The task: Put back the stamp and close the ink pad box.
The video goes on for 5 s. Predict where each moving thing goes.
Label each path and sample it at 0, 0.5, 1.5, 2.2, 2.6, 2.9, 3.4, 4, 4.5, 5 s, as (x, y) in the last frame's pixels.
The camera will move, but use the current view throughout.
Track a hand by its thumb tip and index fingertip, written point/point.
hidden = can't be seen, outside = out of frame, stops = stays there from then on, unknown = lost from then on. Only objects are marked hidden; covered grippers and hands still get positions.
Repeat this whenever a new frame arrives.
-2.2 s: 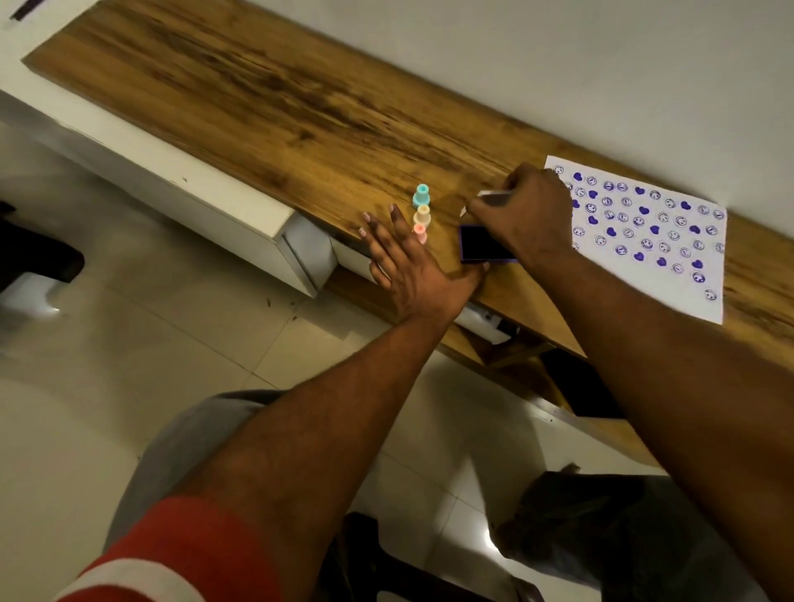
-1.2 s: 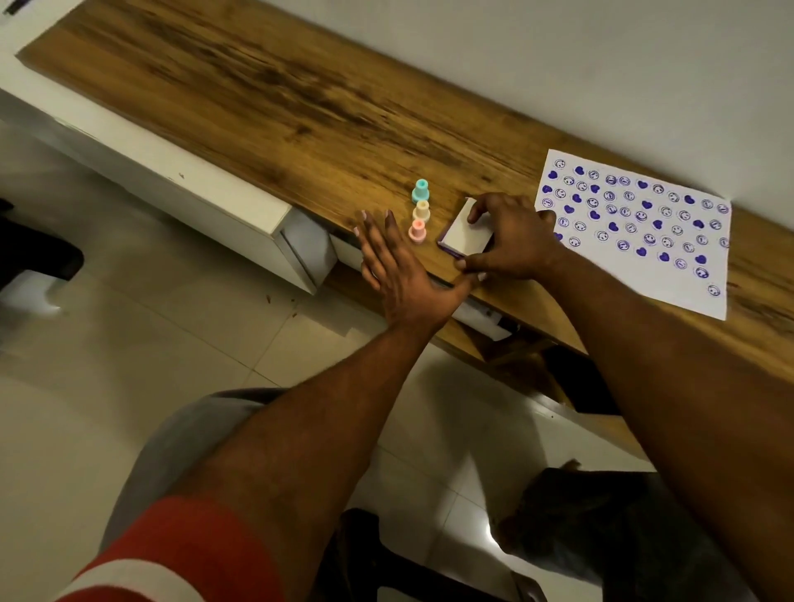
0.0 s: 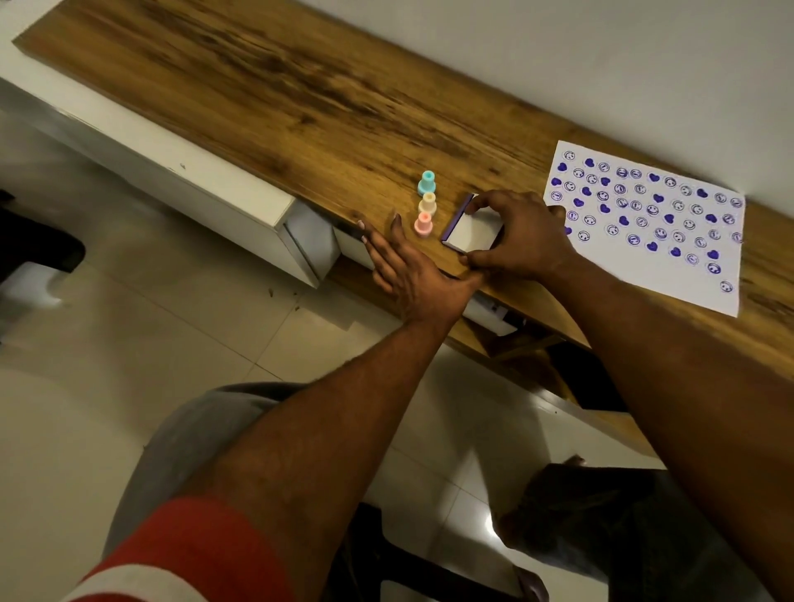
left hand: (485, 264)/(390, 219) (486, 264)/(389, 220) (485, 266)/(391, 218) (486, 265)/(391, 218) (487, 268)/(393, 218) (487, 265)/(392, 218) (474, 266)/(417, 237) (477, 268)/(430, 232) stops
right hand: (461, 259)/(471, 206) (452, 249)/(478, 193) (453, 248)/(486, 192) (451, 243)/(483, 191) (448, 249)/(481, 192) (453, 243)/(486, 192) (452, 250)/(484, 193) stops

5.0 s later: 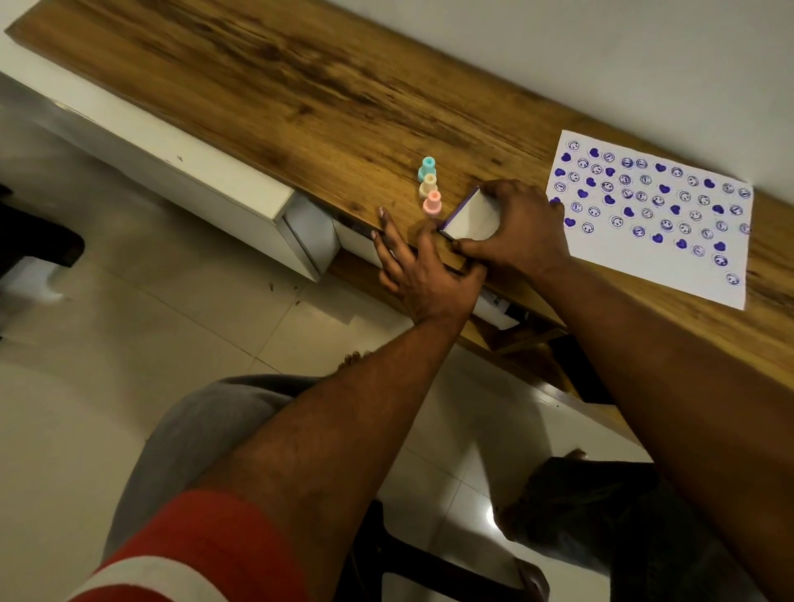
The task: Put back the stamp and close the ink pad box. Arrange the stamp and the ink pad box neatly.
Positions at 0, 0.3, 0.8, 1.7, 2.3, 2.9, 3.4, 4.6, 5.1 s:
white and purple ink pad box: (473, 220) (472, 219) (473, 221) (479, 221) (474, 218) (511, 127) (515, 130) (514, 139) (515, 129)
teal stamp: (428, 168) (428, 168) (428, 168) (428, 168) (428, 168) (428, 168) (428, 168) (485, 91) (496, 87)
left hand: (480, 261)/(433, 224) (479, 261)/(434, 225) (488, 262)/(444, 215) (485, 261)/(441, 209) (494, 258)/(438, 205) (443, 188)/(391, 158) (449, 202)/(398, 174) (457, 210)/(415, 192) (458, 210)/(415, 192)
right hand: (452, 242)/(486, 185) (451, 245)/(488, 184) (461, 256)/(472, 180) (465, 253)/(486, 187) (455, 249)/(478, 183) (489, 152)/(522, 102) (494, 156)/(527, 105) (475, 104)/(494, 94) (488, 121)/(525, 83)

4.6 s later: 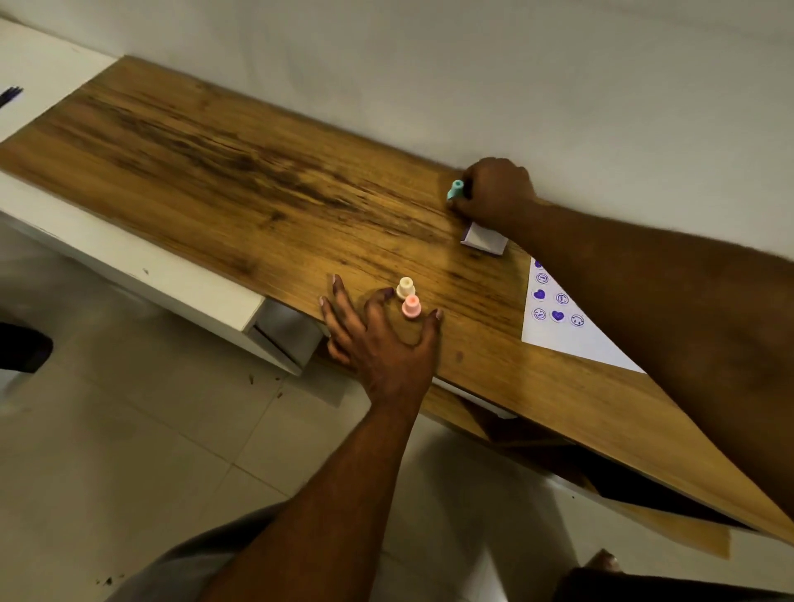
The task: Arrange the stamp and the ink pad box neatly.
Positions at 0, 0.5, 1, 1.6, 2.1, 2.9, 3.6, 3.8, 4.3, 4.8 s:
cream stamp: (406, 287) (406, 287) (406, 287) (406, 287) (435, 220) (449, 211) (456, 205) stops
pink stamp: (412, 305) (412, 305) (412, 305) (412, 305) (412, 305) (412, 305) (431, 235) (445, 220) stops
left hand: (437, 312)/(392, 293) (439, 312)/(392, 293) (439, 312)/(393, 293) (438, 310)/(372, 290) stops
right hand: (447, 203)/(465, 191) (460, 223)/(493, 182) (472, 252)/(500, 197) (420, 280)/(399, 256) (429, 223)/(442, 209) (440, 196)/(465, 194) (424, 235)/(433, 223) (438, 225)/(452, 218) (471, 242)/(509, 191) (475, 253)/(505, 197)

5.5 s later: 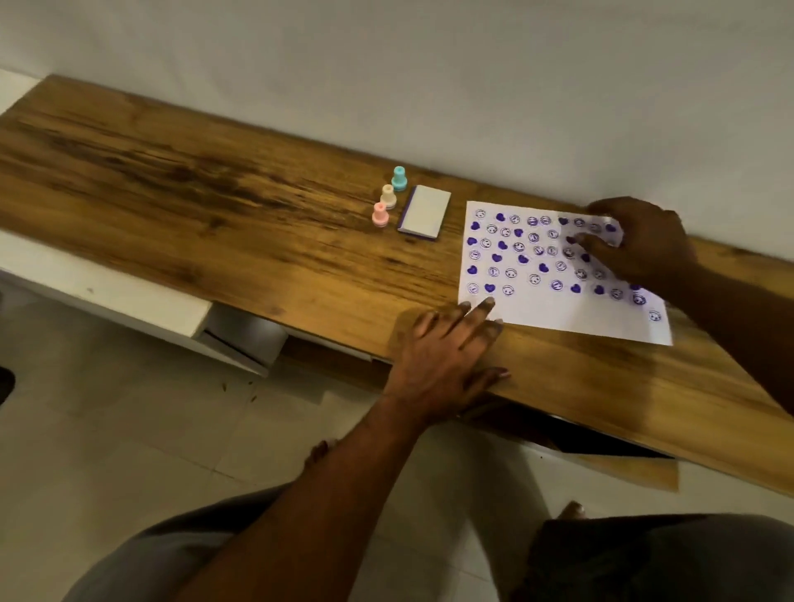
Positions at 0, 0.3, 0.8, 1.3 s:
white paper with purple stamp prints: (561, 268) (560, 272) (552, 279) (549, 280)
left hand: (502, 365)/(492, 318) (493, 361)/(476, 316) (483, 363)/(465, 321) (483, 364)/(464, 325)
right hand: (574, 236)/(588, 211) (602, 266)/(613, 237) (594, 281)/(610, 247) (598, 279)/(612, 246)

